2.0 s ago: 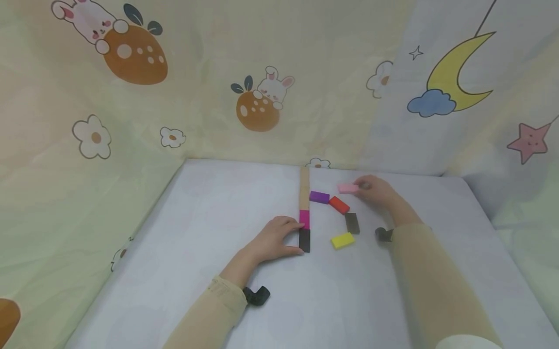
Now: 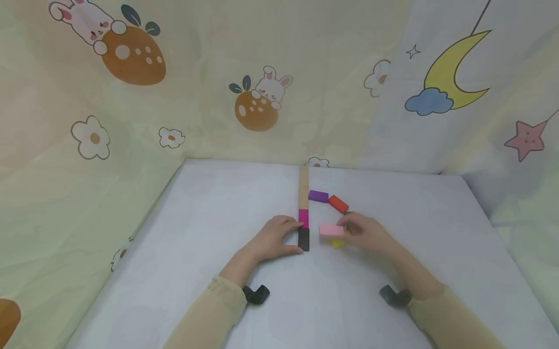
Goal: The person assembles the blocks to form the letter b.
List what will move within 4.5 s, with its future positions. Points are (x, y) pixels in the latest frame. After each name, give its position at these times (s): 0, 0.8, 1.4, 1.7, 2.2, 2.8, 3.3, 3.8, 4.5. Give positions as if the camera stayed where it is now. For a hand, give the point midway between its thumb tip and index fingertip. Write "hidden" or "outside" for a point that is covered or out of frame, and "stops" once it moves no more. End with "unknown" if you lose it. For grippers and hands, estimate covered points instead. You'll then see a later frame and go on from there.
pink rectangular block: (331, 231) (320, 243) stops
right hand: (340, 233) (329, 246) (329, 248) (329, 247) (331, 248) (330, 248) (330, 248) (354, 241) unknown

